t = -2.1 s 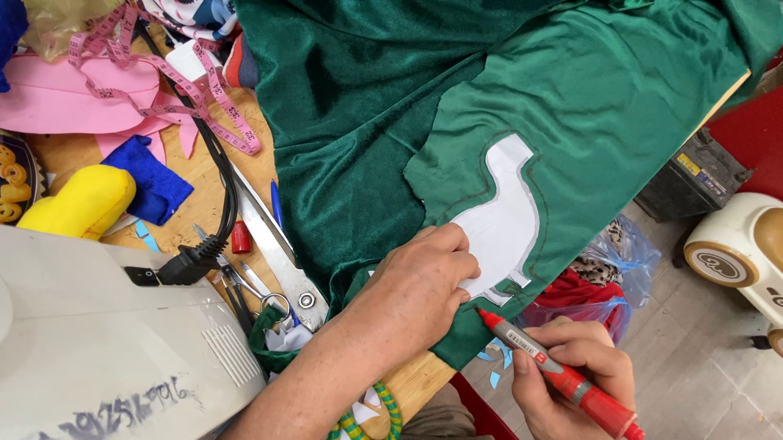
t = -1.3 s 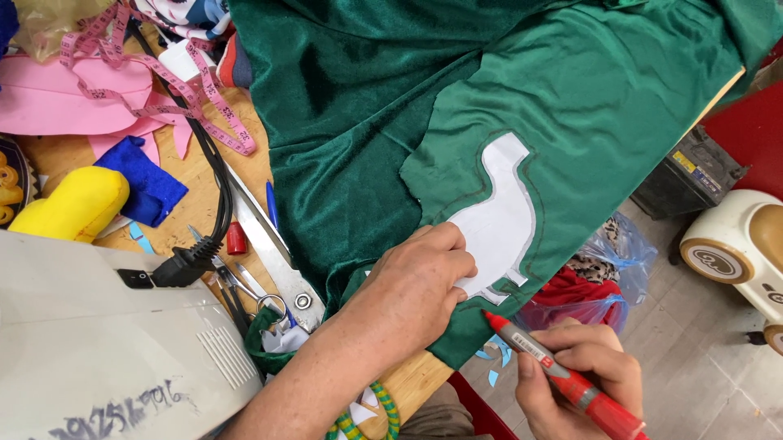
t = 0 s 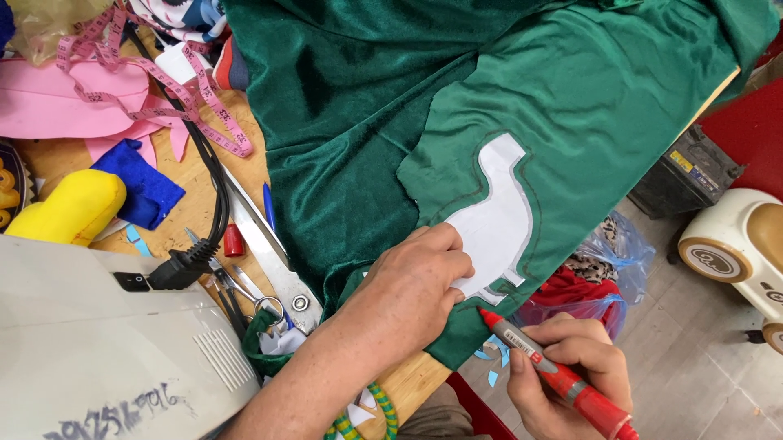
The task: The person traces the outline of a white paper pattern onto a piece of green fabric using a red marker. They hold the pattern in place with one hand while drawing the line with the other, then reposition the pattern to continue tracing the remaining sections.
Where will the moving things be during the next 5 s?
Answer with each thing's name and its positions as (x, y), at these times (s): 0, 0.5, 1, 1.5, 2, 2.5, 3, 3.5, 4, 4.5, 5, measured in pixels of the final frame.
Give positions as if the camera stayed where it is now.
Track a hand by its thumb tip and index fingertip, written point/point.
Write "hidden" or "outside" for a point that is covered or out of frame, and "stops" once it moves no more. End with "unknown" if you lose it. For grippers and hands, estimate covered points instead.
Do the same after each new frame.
red marker: (558, 375) (574, 379) (567, 376) (566, 376) (578, 379) (582, 382) (599, 380) (627, 352) (628, 348) (625, 353) (596, 374)
left hand: (457, 295)/(463, 282) (458, 294)/(463, 281) (457, 293)/(463, 282) (458, 294)/(464, 281) (459, 294)/(464, 282) (458, 295)/(462, 282) (457, 294)/(463, 283) (458, 292)/(472, 295) (455, 299)/(470, 307) (446, 321)/(494, 295) (418, 287)/(473, 276)
right hand: (512, 352)/(549, 355) (530, 354)/(572, 363) (519, 349)/(557, 358) (518, 349)/(556, 356) (534, 353)/(572, 362) (534, 354)/(570, 365) (558, 356)/(594, 363) (596, 335)/(632, 339) (591, 331)/(629, 332) (584, 336)/(625, 337) (558, 350)/(594, 355)

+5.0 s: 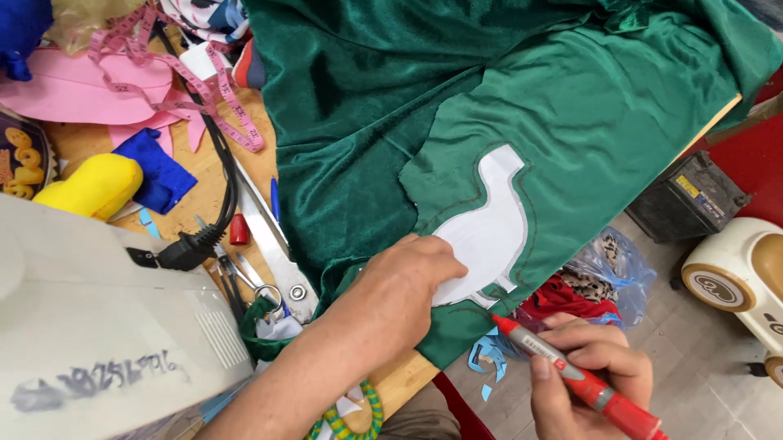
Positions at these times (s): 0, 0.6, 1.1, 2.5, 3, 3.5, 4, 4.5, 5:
red marker: (576, 378) (491, 382) (516, 386) (639, 331) (524, 282) (514, 281) (515, 282) (510, 284) (515, 277)
white paper pattern: (485, 241) (485, 241) (485, 241) (485, 241) (475, 237) (463, 241) (459, 253) (458, 245) (456, 246)
left hand: (412, 287)/(466, 279) (426, 297)/(458, 272) (429, 298)/(458, 272) (425, 289)/(457, 286) (415, 312)/(435, 319) (475, 335)/(463, 289) (385, 330)/(396, 341) (469, 356)/(457, 291) (497, 330)/(474, 275)
right hand: (541, 353)/(576, 360) (451, 359)/(484, 362) (477, 358)/(510, 367) (605, 317)/(634, 300) (508, 283)/(495, 279) (500, 287)/(491, 283) (504, 287)/(489, 285) (501, 287)/(485, 285) (505, 295)/(491, 282)

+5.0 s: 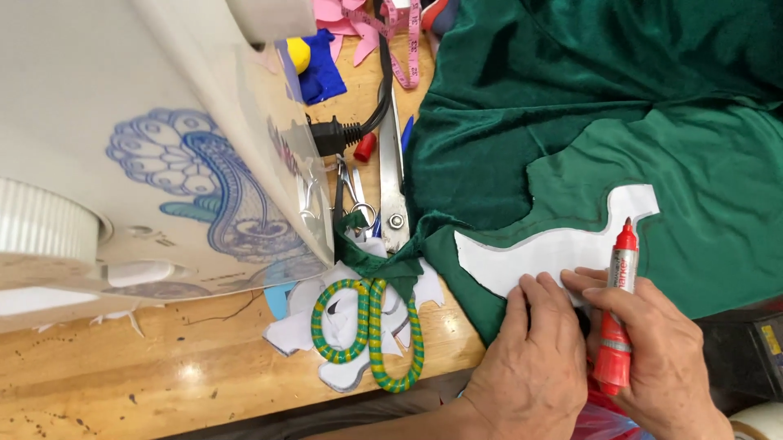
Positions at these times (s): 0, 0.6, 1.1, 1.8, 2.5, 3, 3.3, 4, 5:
red marker: (619, 306) (584, 226) (547, 244) (545, 244) (540, 244) (546, 244) (539, 250) (528, 237) (526, 236)
white paper pattern: (557, 254) (476, 272) stops
left hand: (569, 350)/(566, 288) (611, 375)/(576, 299) (602, 345)/(571, 298) (578, 338)/(571, 303) (599, 359)/(569, 302) (586, 345)/(570, 303) (572, 345)/(572, 305) (565, 338)/(566, 303) (571, 347)/(571, 304)
right hand: (594, 320)/(591, 298) (576, 239)/(547, 238) (518, 281)/(529, 251) (517, 281)/(527, 249) (513, 276)/(523, 248) (518, 278)/(526, 250) (511, 288)/(522, 261) (502, 268)/(511, 243) (497, 265)/(510, 241)

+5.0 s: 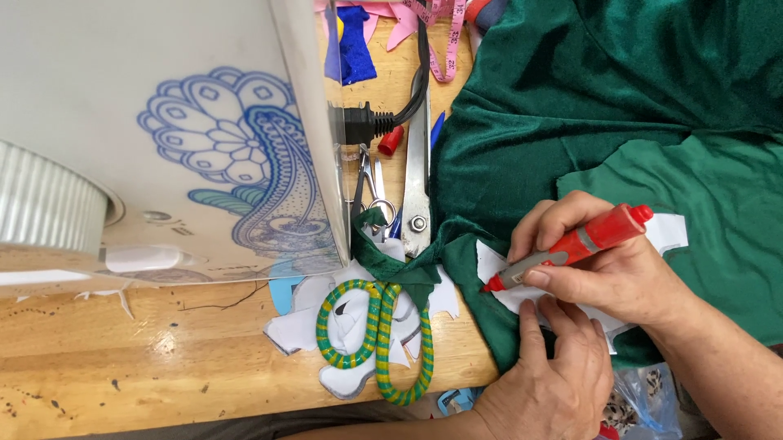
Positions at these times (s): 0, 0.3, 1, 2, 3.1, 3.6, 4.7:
red marker: (568, 249) (568, 254) (566, 240) (560, 234) (560, 236) (547, 225) (687, 230)
left hand: (592, 369)/(594, 324) (590, 367)/(595, 325) (588, 358)/(591, 317) (588, 353)/(585, 317) (589, 353)/(586, 317) (591, 357)/(588, 318) (602, 413)/(596, 341)
right hand: (531, 277)/(549, 253) (528, 284)/(544, 262) (528, 269)/(549, 240) (524, 257)/(543, 231) (521, 261)/(542, 233) (510, 248)/(529, 222) (629, 247)/(677, 199)

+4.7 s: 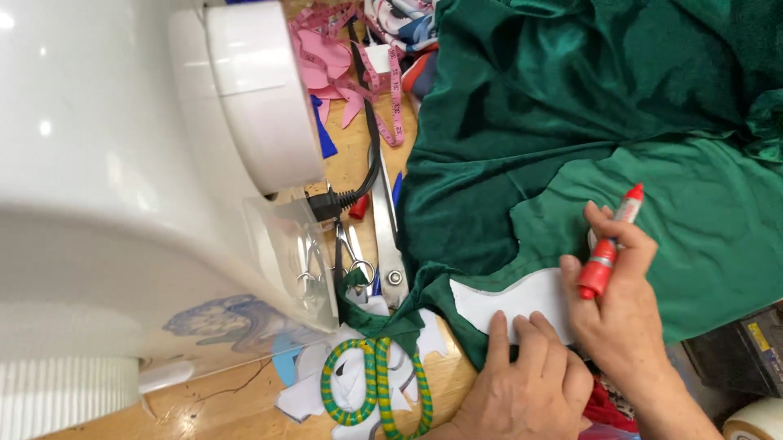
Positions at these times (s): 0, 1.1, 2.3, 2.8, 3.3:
red marker: (612, 241) (587, 237) stops
green velvet fabric: (587, 159) (576, 175) (574, 177) (579, 176) (581, 173)
left hand: (587, 415)/(565, 351) (394, 328)/(425, 317) (449, 260)/(479, 260) (466, 247)/(474, 253) (557, 404)/(547, 313)
right hand: (569, 264)/(599, 215) (558, 262)/(572, 227) stops

